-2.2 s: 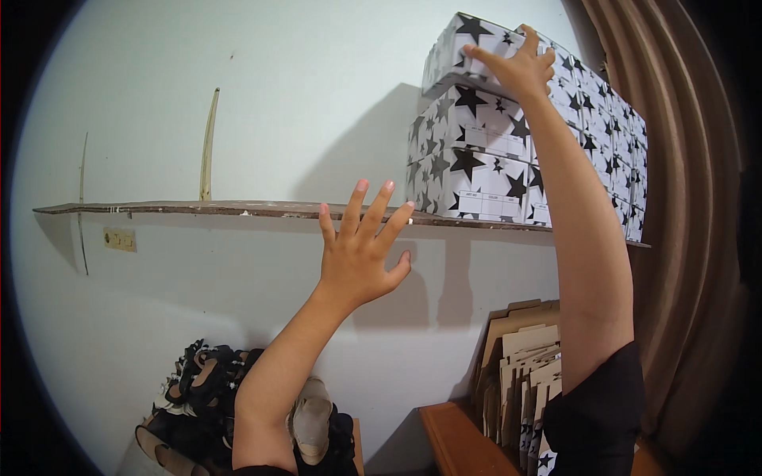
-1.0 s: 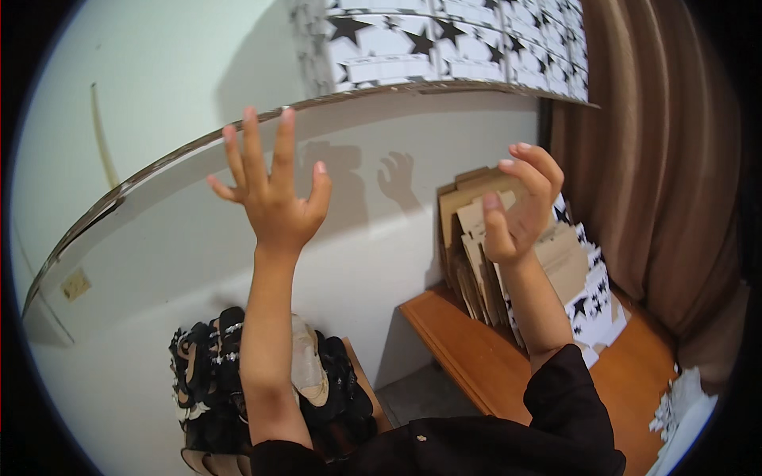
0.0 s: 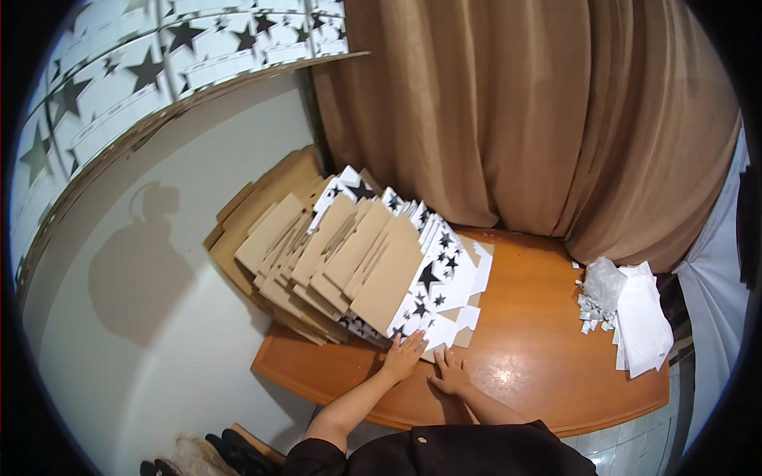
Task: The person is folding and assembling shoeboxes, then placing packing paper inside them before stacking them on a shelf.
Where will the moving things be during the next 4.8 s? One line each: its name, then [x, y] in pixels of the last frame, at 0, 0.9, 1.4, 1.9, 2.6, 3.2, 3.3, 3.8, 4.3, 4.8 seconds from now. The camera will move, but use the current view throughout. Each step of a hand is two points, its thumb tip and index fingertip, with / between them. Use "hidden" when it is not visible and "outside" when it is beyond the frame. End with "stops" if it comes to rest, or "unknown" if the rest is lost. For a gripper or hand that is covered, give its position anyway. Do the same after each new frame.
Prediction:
white shoebox with black stars: [425, 286] [542, 328] [588, 343] [578, 379] [558, 373] [544, 382] [545, 381] [554, 374] [555, 381] [562, 375]
left hand: [412, 357]/[427, 340] [418, 311]/[424, 307] [465, 337]/[473, 322] [492, 344]/[494, 343] [497, 349]/[502, 347] [478, 361]/[480, 358] [481, 359]/[484, 357] [490, 342]/[498, 344] [500, 329]/[514, 333] [506, 323]/[521, 334]
right hand: [429, 380]/[439, 352] [609, 371]/[610, 359] [620, 366]/[609, 347] [625, 350]/[613, 340] [598, 353]/[587, 354] [589, 364]/[577, 362] [592, 362]/[581, 358] [600, 354]/[585, 354] [592, 355]/[582, 364] [609, 352]/[588, 354]

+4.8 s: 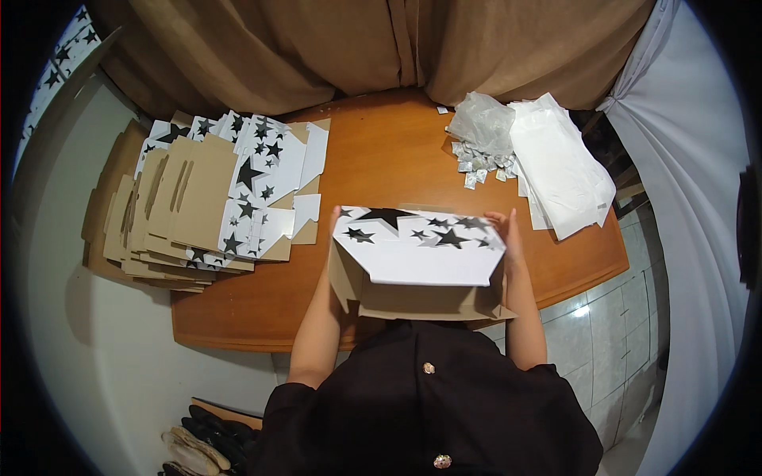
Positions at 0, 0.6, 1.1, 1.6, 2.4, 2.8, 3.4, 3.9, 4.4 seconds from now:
white shoebox with black stars: [419, 259] [429, 273] [416, 245] [420, 248] [415, 234] stops
left hand: [334, 207]/[361, 214] [357, 217]/[377, 228] [345, 207]/[371, 212] [343, 215]/[358, 220] [394, 271]/[396, 256] [382, 251]/[367, 221] [379, 249]/[366, 216] [363, 269]/[353, 241] [389, 264]/[373, 235]
right hand: [511, 210]/[483, 216] [509, 236]/[491, 240] [481, 218]/[469, 230] [489, 227]/[487, 228] [478, 220]/[485, 197] [496, 224]/[498, 203] [463, 236]/[469, 212] [463, 235]/[476, 210] [473, 225]/[483, 207]

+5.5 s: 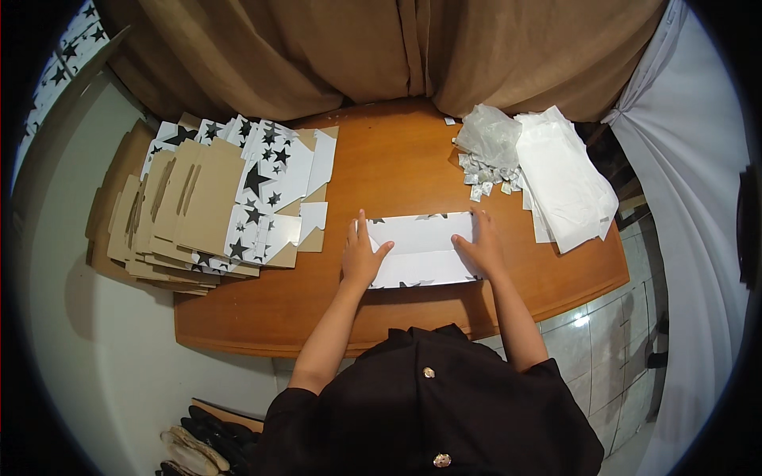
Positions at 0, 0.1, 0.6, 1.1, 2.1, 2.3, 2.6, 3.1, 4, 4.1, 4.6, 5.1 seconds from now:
white shoebox with black stars: [423, 250] [421, 251] [411, 236] [423, 246] [420, 247] [421, 248] [423, 245] [429, 228] stops
white packing paper sheet: [567, 177] [567, 177] [567, 177] [567, 177] [567, 177] [567, 177] [567, 177] [567, 177] [517, 238] [489, 234] [423, 244] [421, 248]
left hand: [388, 243]/[356, 213] [370, 234]/[344, 217] [286, 217]/[321, 207] [363, 281]/[351, 253] [405, 290]/[407, 263] [406, 291]/[407, 263] [408, 290]/[412, 260] [405, 269]/[406, 249] [429, 256]/[428, 251] [431, 251]/[427, 250] [373, 268]/[365, 262] [423, 279]/[436, 258]
right hand: [459, 236]/[478, 207] [475, 222]/[491, 208] [533, 209]/[511, 223] [488, 273]/[495, 255] [425, 288]/[442, 259] [424, 286]/[436, 257] [420, 290]/[417, 261] [485, 227]/[482, 211] [474, 265]/[476, 261] [441, 286]/[442, 280] [436, 289]/[441, 266] [449, 283]/[459, 255]

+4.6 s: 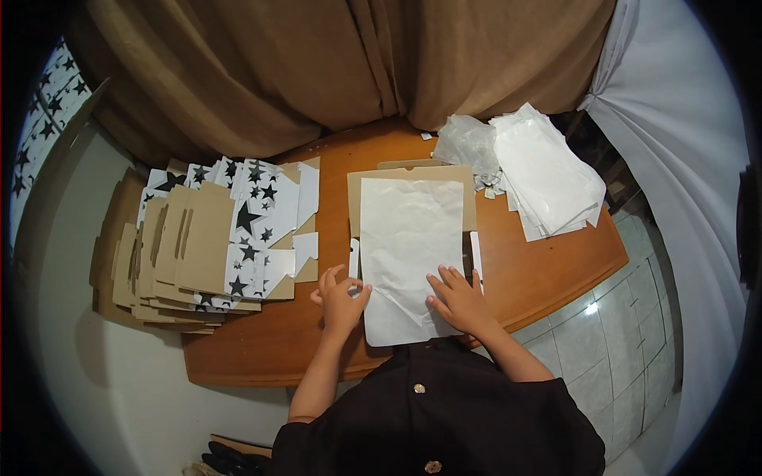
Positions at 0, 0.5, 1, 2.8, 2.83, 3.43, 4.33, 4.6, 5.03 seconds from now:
white packing paper sheet: [412, 259] [410, 264] [422, 271] [418, 261] [419, 261] [422, 265] stops
left hand: [368, 289]/[360, 284] [418, 293]/[428, 271] [422, 292]/[433, 277] [412, 277]/[410, 276] [413, 274]/[411, 273] [422, 272]/[422, 260] [386, 287]/[379, 282] [379, 271]/[374, 267] [390, 267]/[400, 240]
right hand: [431, 302]/[433, 279] [443, 294]/[449, 265] [457, 296]/[458, 273] [489, 225]/[488, 222] [491, 223]/[490, 221] [464, 227]/[469, 211] [461, 284]/[456, 282] [459, 272]/[459, 272] [455, 264]/[453, 265]

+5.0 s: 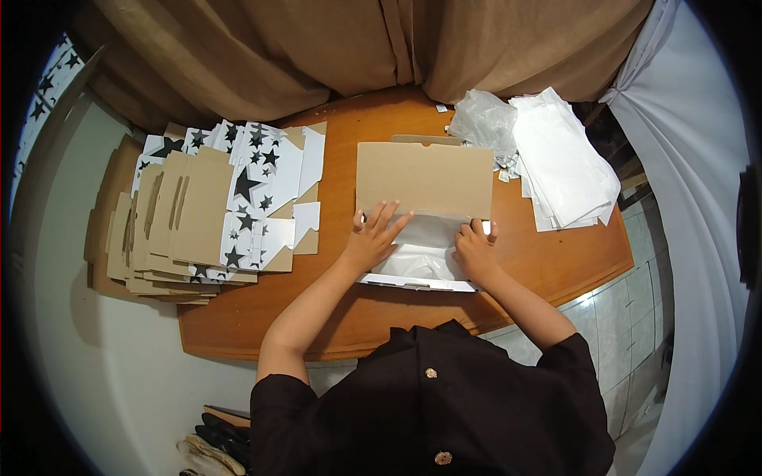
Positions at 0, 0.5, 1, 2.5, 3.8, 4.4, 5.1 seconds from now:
white shoebox with black stars: [424, 226] [424, 226] [424, 226] [423, 233] [409, 232] [409, 231] [413, 225]
white packing paper sheet: [423, 248] [422, 255] [424, 263] [416, 259] hidden hidden hidden
left hand: [395, 245]/[408, 218] [407, 263]/[418, 216] [403, 265]/[404, 260] [399, 294]/[405, 276] [375, 260]/[364, 242] [380, 268]/[375, 252] [384, 267]/[385, 254]
right hand: [463, 247]/[461, 247] [446, 253]/[448, 244] [451, 263]/[451, 265] [499, 175]/[516, 170] [442, 273]/[450, 258] [449, 271]/[454, 254] [432, 272]/[432, 261]

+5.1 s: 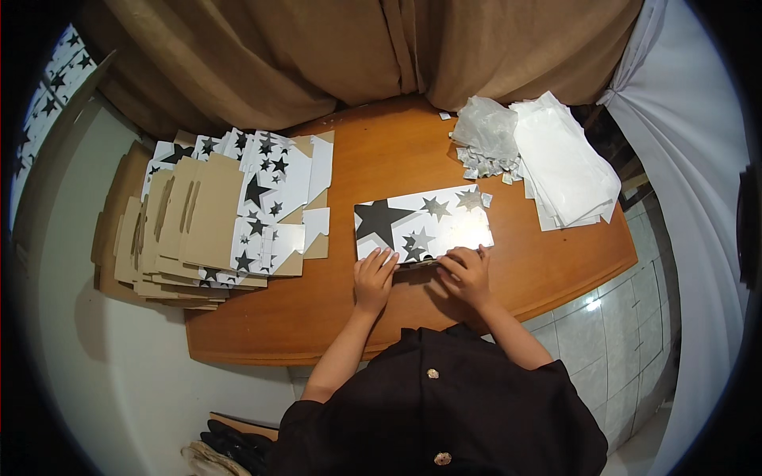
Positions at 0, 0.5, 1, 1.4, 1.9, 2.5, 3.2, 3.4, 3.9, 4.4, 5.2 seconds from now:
white shoebox with black stars: [423, 226] [423, 225] [422, 223] [399, 246] [390, 251] [145, 284] hidden hidden hidden hidden hidden
left hand: [394, 269]/[395, 256] [396, 267]/[396, 254] [395, 266]/[397, 254] [344, 270]/[340, 260] [412, 301]/[369, 280] [290, 431]/[155, 402] unknown
right hand: [442, 272]/[441, 261] [435, 269]/[431, 263] [434, 255]/[440, 243] [474, 220]/[472, 211] [450, 281]/[453, 252] [332, 338]/[359, 272] unknown

